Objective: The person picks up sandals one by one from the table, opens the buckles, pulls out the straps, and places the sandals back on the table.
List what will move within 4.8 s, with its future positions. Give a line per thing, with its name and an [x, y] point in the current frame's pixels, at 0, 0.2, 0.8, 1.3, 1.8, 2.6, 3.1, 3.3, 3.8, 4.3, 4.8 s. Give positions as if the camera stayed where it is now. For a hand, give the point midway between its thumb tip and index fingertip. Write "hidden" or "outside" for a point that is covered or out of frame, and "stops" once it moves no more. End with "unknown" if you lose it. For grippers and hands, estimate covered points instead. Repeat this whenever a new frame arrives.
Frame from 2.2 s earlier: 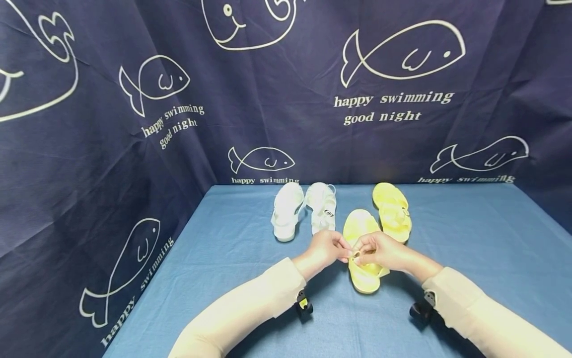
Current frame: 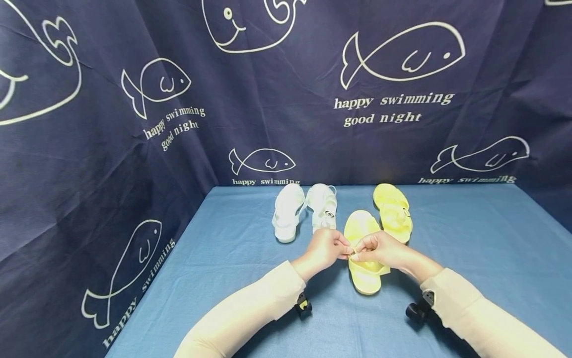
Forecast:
right hand: [359, 259] [358, 260] [358, 257] [356, 252] [357, 249] [359, 246] [357, 248] [356, 248] [356, 249] [359, 252] [361, 250]

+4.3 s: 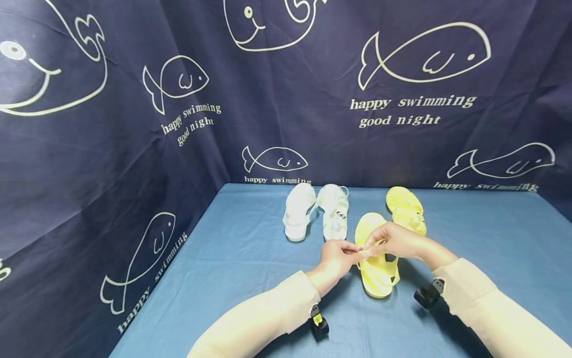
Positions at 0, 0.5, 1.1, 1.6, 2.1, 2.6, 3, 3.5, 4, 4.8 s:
right hand: [371, 255] [373, 253] [374, 249] [375, 248] [377, 244] [377, 243] [380, 240] [379, 238] [383, 238] [392, 229]

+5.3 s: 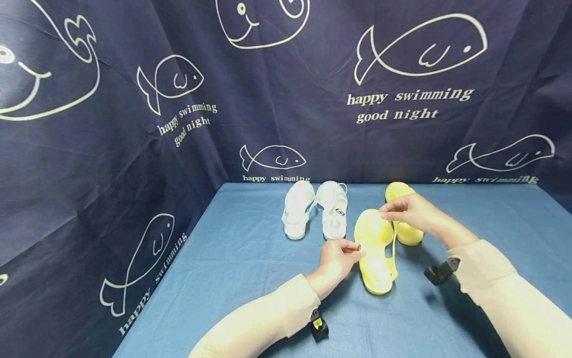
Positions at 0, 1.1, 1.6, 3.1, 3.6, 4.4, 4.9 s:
right hand: [387, 216] [373, 224] [369, 226] [389, 223] [394, 232] [395, 246] [394, 255]

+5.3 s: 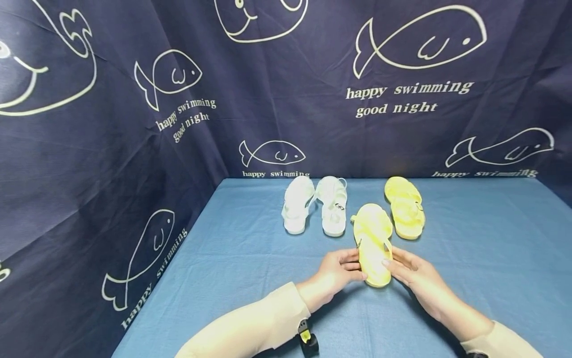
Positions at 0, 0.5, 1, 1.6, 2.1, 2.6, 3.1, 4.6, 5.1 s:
yellow sandal: [374, 245] [373, 245] [373, 245] [373, 242] [373, 240] [372, 236] [371, 227] [368, 209] [366, 207]
left hand: [370, 265] [371, 268] [371, 267] [372, 264] [373, 262] [372, 255] [372, 246] [368, 225] [366, 223]
right hand: [392, 254] [393, 260] [391, 261] [390, 257] [390, 253] [391, 247] [390, 238] [384, 217] [385, 215]

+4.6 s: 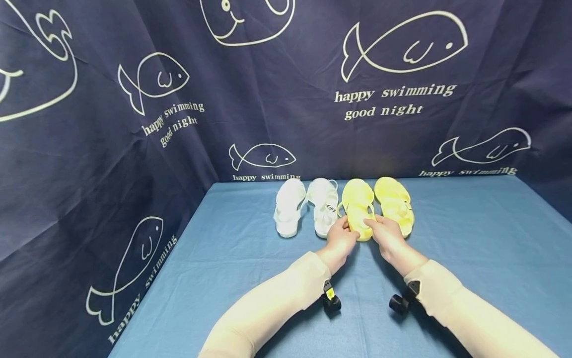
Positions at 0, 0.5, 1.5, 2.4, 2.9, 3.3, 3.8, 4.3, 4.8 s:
left hand: [359, 226] [358, 224] [357, 217] [382, 208] [398, 210] [403, 213] [400, 216] [401, 220] [403, 224]
right hand: [375, 218] [376, 216] [378, 207] [394, 193] [412, 188] [423, 197] [421, 203] [417, 207] [419, 212]

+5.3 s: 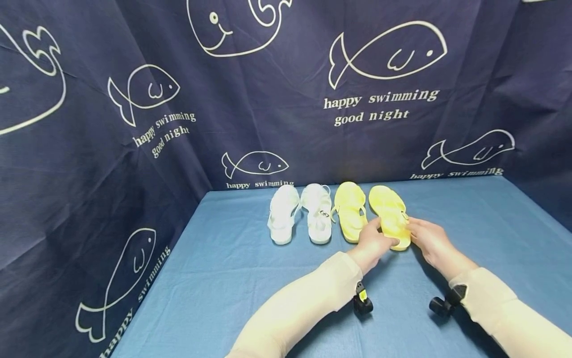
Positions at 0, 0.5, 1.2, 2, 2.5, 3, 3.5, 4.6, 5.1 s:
yellow sandal: [391, 217] [392, 223] [394, 235] [402, 249] [405, 258] stops
left hand: [397, 230] [398, 238] [400, 251] [408, 269] [409, 278] [401, 259] [410, 235] [427, 261] [424, 263]
right hand: [413, 220] [415, 228] [417, 240] [426, 256] [428, 264] [428, 259] [428, 256] [432, 264] [433, 269]

